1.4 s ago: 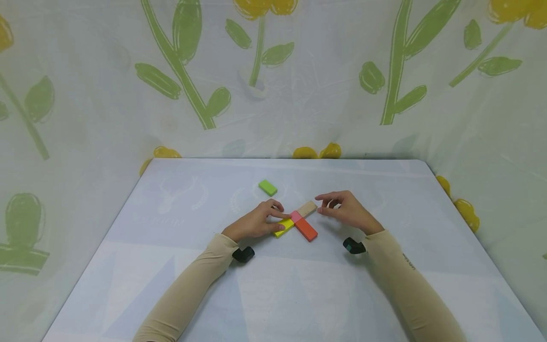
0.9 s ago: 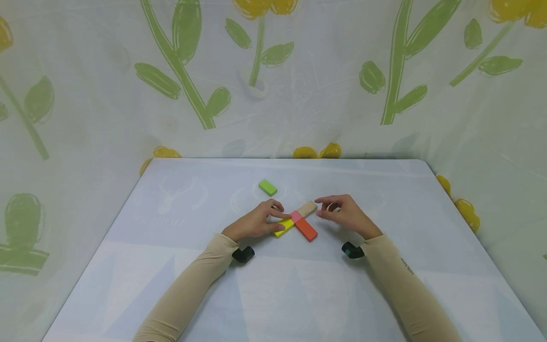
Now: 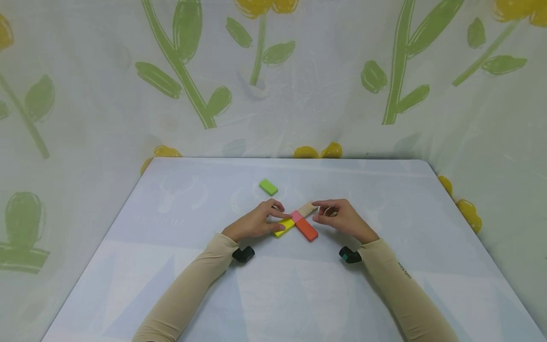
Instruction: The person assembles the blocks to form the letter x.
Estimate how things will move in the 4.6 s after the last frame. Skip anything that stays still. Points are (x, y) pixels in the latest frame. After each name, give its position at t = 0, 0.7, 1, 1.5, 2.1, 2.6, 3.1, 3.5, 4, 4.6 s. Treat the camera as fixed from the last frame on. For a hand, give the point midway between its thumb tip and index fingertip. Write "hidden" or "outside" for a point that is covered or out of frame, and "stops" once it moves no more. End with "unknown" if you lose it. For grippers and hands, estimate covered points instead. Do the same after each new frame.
left hand: (286, 224) (286, 224) (286, 224) (286, 224) (286, 225) (286, 224) (286, 224) (286, 222) (276, 203) (264, 186)

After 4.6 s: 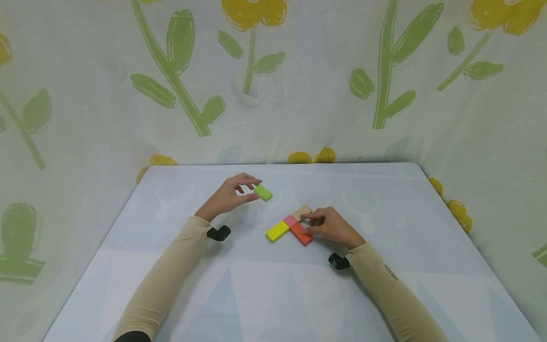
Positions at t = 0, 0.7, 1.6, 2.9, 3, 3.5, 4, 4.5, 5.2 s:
left hand: (258, 190) (247, 178) (252, 182) (258, 192) (259, 192) (257, 194) stops

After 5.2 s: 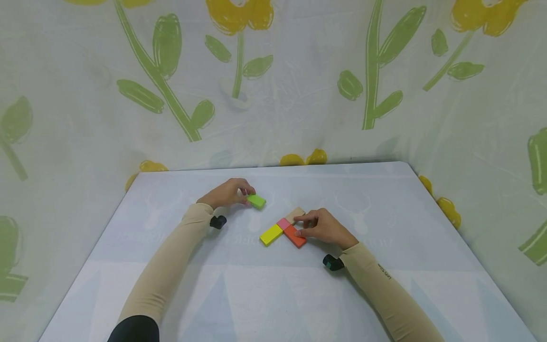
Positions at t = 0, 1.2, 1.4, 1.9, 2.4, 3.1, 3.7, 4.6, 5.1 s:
green rectangular block: (256, 201) (263, 205) (264, 206) (267, 209) (267, 210) (269, 213) (270, 215) stops
left hand: (251, 200) (257, 205) (259, 206) (261, 208) (262, 210) (264, 212) (265, 214) stops

